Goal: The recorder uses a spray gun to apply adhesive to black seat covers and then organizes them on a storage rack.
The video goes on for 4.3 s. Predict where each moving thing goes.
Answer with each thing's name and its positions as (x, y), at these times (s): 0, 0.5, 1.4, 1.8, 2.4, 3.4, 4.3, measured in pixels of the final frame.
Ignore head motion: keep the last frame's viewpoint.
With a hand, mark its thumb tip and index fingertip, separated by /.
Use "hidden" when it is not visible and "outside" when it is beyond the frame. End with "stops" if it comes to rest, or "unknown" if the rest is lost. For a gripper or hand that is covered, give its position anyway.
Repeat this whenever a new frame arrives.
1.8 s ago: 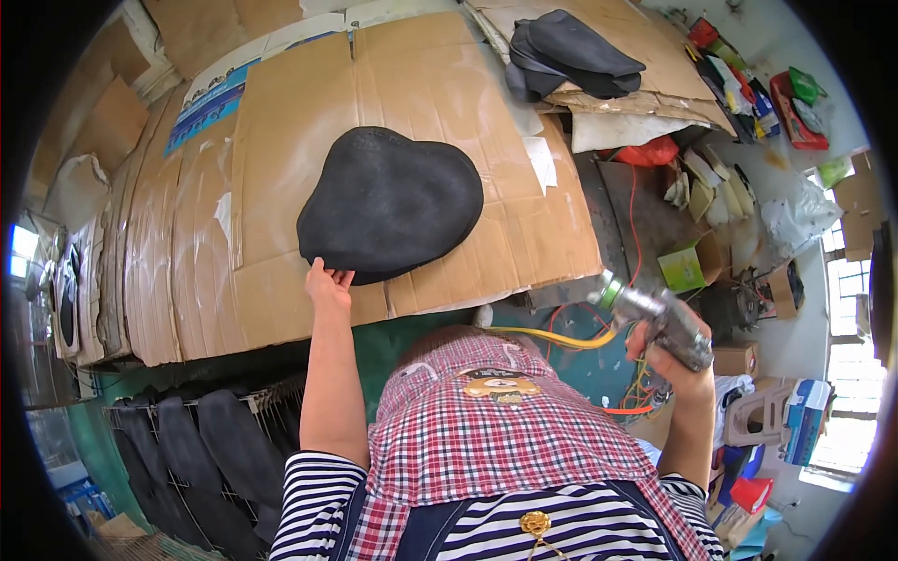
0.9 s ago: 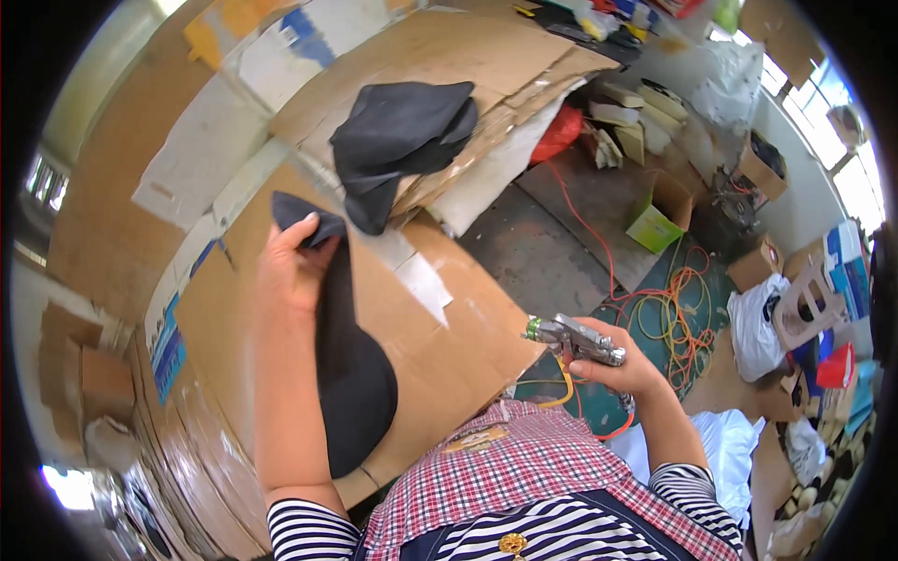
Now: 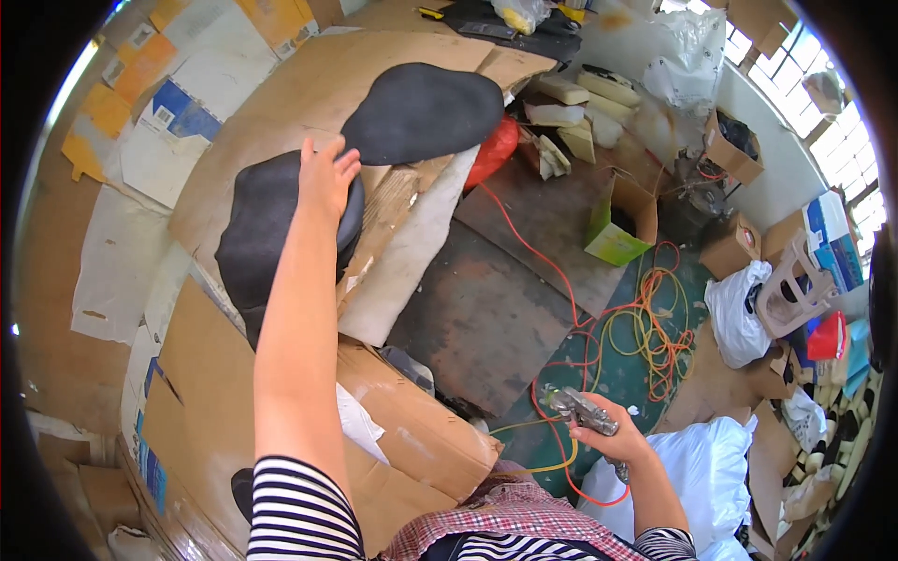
metal spray gun with green nozzle: (581, 411) (475, 541) outside outside outside outside outside
black seat cover: (243, 492) (243, 492) (243, 492) (243, 492) (243, 492) (243, 492) (292, 519)
left hand: (337, 145)/(308, 146) (247, 472)/(236, 463) (304, 560)/(302, 555) outside/(310, 555) (315, 553)/(312, 546) (326, 511)/(315, 507) (315, 512)/(311, 511)
right hand: (575, 433)/(575, 399) (485, 559)/(456, 534) outside outside outside outside outside

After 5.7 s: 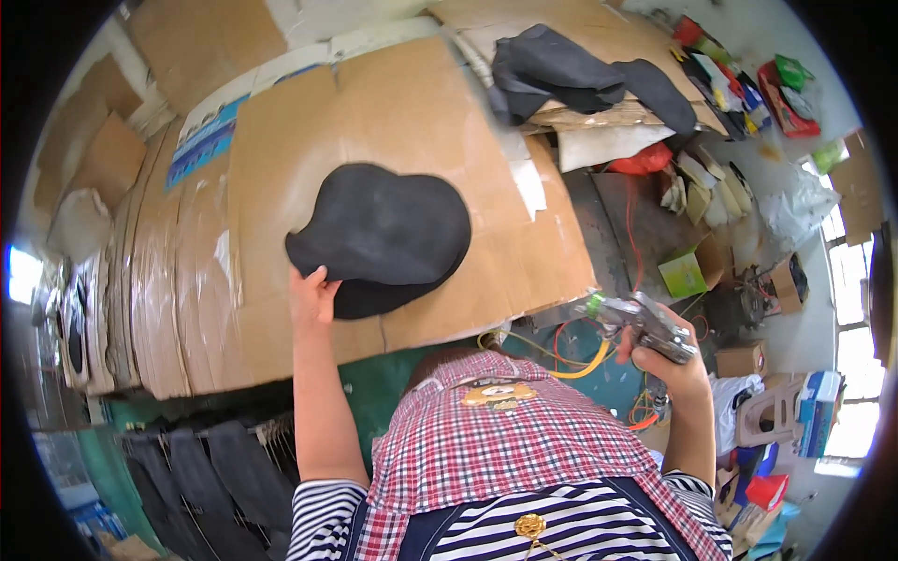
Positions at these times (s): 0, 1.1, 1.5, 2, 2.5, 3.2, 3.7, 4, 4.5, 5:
metal spray gun with green nozzle: (645, 323) (680, 253) (676, 252) (633, 277) (654, 308) (660, 334) (613, 326) (650, 328) (646, 355) (656, 366)
black seat cover: (379, 227) outside (598, 38) stops
left hand: (326, 269)/(312, 249) outside (517, 21)/(486, 15) (242, 294)/(239, 296) (262, 379)/(258, 375) (284, 379)/(280, 371) (293, 369)/(289, 362) (297, 367)/(294, 360) (329, 320)/(320, 312) (338, 304)/(327, 300)
right hand: (635, 356)/(631, 303) (674, 258)/(669, 248) (674, 262)/(667, 245) (639, 307)/(623, 264) (648, 339)/(643, 290) (648, 364)/(648, 320) (598, 359)/(594, 313) (633, 357)/(633, 325) (635, 395)/(633, 333) (647, 401)/(644, 350)

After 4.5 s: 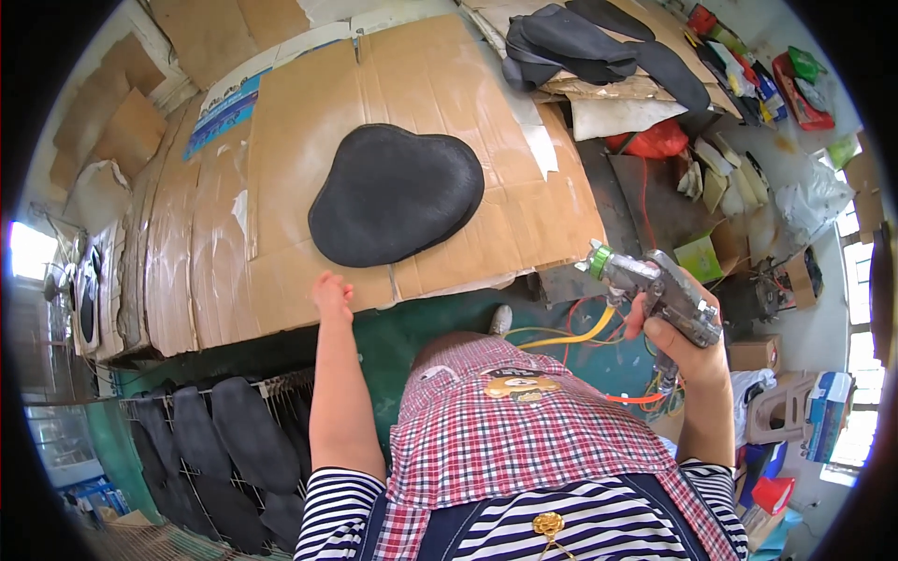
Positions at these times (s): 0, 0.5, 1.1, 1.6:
metal spray gun with green nozzle: (659, 290) (671, 309) (668, 324) (678, 304)
left hand: (338, 277)/(329, 271) (348, 263)/(337, 259) (344, 258)/(337, 256) (344, 254)/(331, 253)
right hand: (649, 332)/(645, 269) (663, 346)/(658, 291) (659, 360)/(653, 305) (665, 343)/(664, 290)

